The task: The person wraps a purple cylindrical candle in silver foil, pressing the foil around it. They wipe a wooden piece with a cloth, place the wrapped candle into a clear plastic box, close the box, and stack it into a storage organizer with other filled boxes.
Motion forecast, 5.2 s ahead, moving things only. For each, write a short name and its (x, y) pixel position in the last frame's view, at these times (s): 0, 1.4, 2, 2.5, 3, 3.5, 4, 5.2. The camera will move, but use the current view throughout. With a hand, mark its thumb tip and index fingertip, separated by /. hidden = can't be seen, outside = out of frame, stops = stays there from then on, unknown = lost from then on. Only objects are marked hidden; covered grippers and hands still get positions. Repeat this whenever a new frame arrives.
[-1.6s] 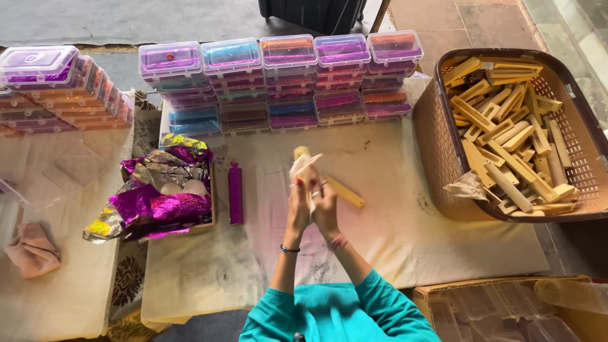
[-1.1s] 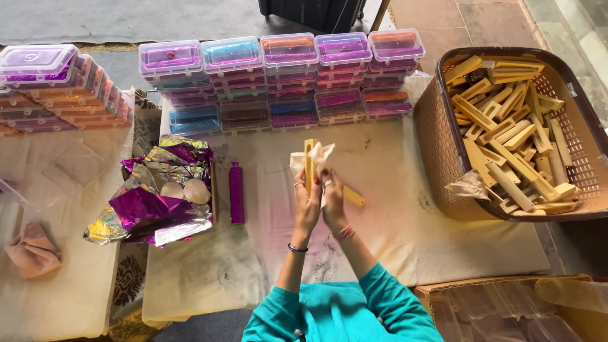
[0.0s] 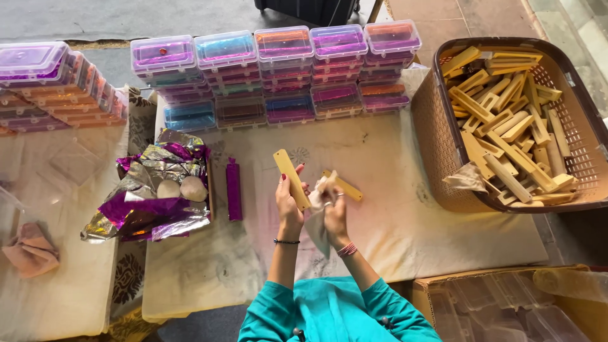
white wiping cloth: (320, 211) (327, 168) (345, 228) (354, 233) (355, 184) (345, 183) (324, 186) (295, 176)
slotted wooden piece: (292, 180) (312, 194) (275, 194) (270, 196) stops
slotted wooden piece: (344, 186) (344, 186) (344, 186) (344, 186) (340, 181) (334, 177) (306, 184) (286, 189)
left hand: (284, 175)/(292, 166) (308, 183)/(316, 196) (278, 196)/(280, 195) (295, 291)/(291, 226) unknown
right hand: (322, 192)/(315, 186) (332, 182)/(326, 178) (360, 220)/(359, 214) (366, 225)/(364, 219) (361, 185)/(367, 178) (348, 193)/(352, 179) (344, 197)/(332, 181) (308, 200)/(296, 183)

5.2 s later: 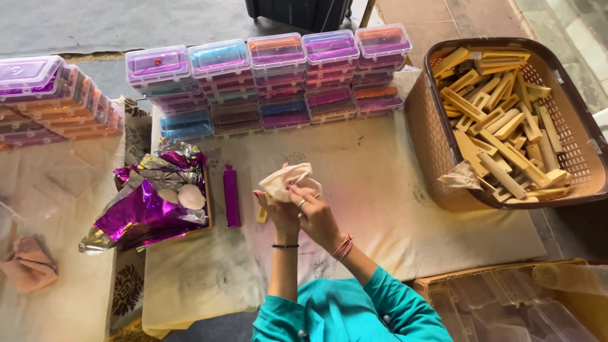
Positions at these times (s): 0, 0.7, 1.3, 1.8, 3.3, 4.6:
white wiping cloth: (290, 181) (325, 172) (319, 177) (313, 176) (290, 191) (311, 180)
slotted wooden piece: (280, 193) (264, 185) (299, 189) (294, 190) (314, 190) (295, 196)
left hand: (251, 194)/(285, 166) (232, 197)/(271, 166) (265, 189)/(306, 163) (262, 191)/(299, 166) (269, 185)/(305, 176) (265, 187)/(309, 170)
right hand: (304, 204)/(291, 187) (346, 173)/(345, 173) (319, 182)/(322, 167) (311, 186)/(304, 169) (300, 202)/(289, 184) (315, 181)/(314, 173)

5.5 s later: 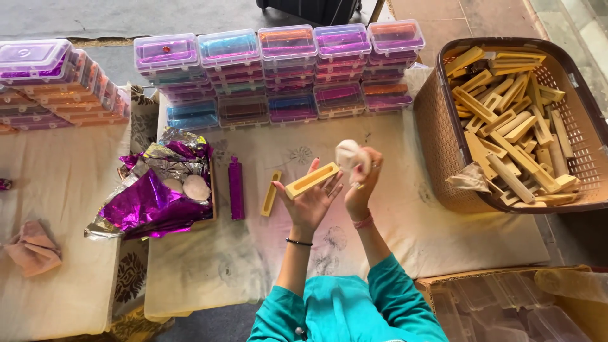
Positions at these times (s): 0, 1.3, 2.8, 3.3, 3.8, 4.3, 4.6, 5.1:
white wiping cloth: (351, 158) (308, 185) (328, 165) (342, 151) (351, 148) (346, 150) (341, 157) (318, 185)
slotted wooden piece: (313, 180) (320, 170) (308, 176) (321, 174) (333, 176) (334, 178) (332, 184) (314, 179)
left hand: (274, 183)/(318, 160) (294, 180)/(314, 160) (286, 180)/(308, 166) (304, 178)/(314, 174) (316, 181)/(331, 175) (327, 182)/(337, 191) (323, 183)/(338, 195) (309, 176)/(316, 183)
right hand: (357, 164)/(356, 154) (315, 189)/(310, 182) (328, 176)/(318, 169) (328, 171)/(325, 158) (357, 148)/(350, 142) (358, 144)/(351, 143) (350, 148)/(346, 147) (329, 177)/(325, 164)

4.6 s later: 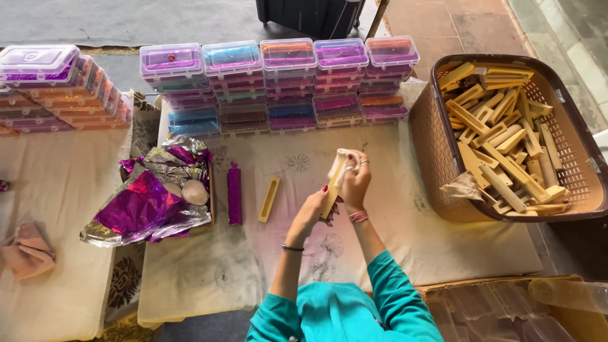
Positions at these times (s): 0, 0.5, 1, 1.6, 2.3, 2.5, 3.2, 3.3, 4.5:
white wiping cloth: (342, 163) (319, 190) (319, 209) (360, 166) (334, 158) (301, 186) (335, 166) (332, 167) (363, 221)
slotted wooden piece: (333, 190) (315, 185) (296, 187) (336, 187) (323, 193) (314, 177) (340, 179) (333, 178) (292, 195)
left hand: (324, 188)/(339, 201) (310, 182)/(316, 189) (289, 185)/(273, 185) (312, 187)/(319, 188) (307, 181)/(330, 183) (292, 180)/(317, 176) (334, 189)/(330, 188) (331, 188)/(327, 182) (298, 196)/(301, 202)
right hand: (351, 155)/(347, 154) (330, 183)/(326, 170) (311, 213)/(312, 198) (361, 165)/(362, 158) (330, 179)/(328, 166) (310, 208)/(303, 193) (363, 158)/(351, 157) (353, 166)/(344, 160) (361, 227)/(369, 213)

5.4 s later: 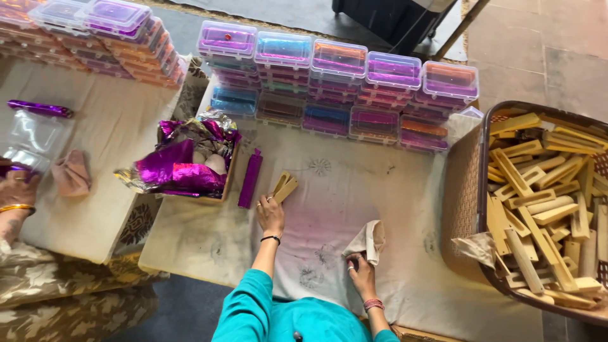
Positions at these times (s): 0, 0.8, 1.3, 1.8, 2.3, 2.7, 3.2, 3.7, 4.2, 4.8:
silver and purple foil sheet: hidden hidden hidden (210, 177) (220, 179) (217, 182) (228, 207) (310, 226) (322, 213) (322, 199)
left hand: (279, 202)/(271, 193) (273, 205)/(270, 199) (239, 197)/(226, 179) (190, 168)/(193, 157) (230, 169)/(204, 160) (231, 169)/(206, 160) (224, 172)/(203, 167) (226, 195)/(220, 190) (297, 221)/(295, 215) (321, 230)/(322, 205)
right hand: (348, 262)/(349, 257) (339, 255)/(339, 251) (292, 213)/(299, 204) (226, 192)/(222, 183) (224, 193)/(221, 188) (229, 199)/(223, 190) (262, 227)/(256, 220) (347, 260)/(346, 248) (343, 245)/(347, 232) (315, 223)/(316, 209)

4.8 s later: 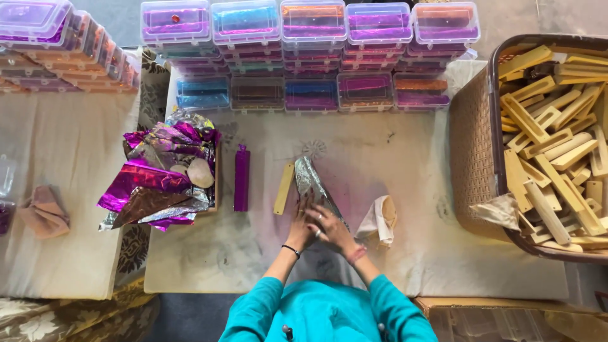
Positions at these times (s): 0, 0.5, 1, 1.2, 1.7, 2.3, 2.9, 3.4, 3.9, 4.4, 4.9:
slotted wooden piece: (284, 188) (284, 188) (301, 184) (329, 194) (323, 210) (327, 213) (319, 211) (319, 210) stops
silver and purple foil sheet: (317, 193) (320, 187) (319, 187) (328, 194) (327, 197) (328, 198) (318, 194) (318, 194) (318, 194) (318, 194) (313, 198)
left hand: (322, 223)/(319, 197) (302, 201)/(290, 181) (289, 205)/(288, 190) (315, 209)/(315, 194) (311, 217)/(303, 195) (312, 193)/(306, 192) (289, 187)/(285, 179) (280, 220)/(279, 216) (297, 238)/(298, 229) stops
right hand: (315, 221)/(313, 206) (317, 186)/(320, 165) (320, 183)/(322, 163) (348, 174)/(342, 162) (343, 217)/(336, 202) (349, 220)/(340, 206) (341, 220)/(333, 205) (337, 219)/(335, 205) stops

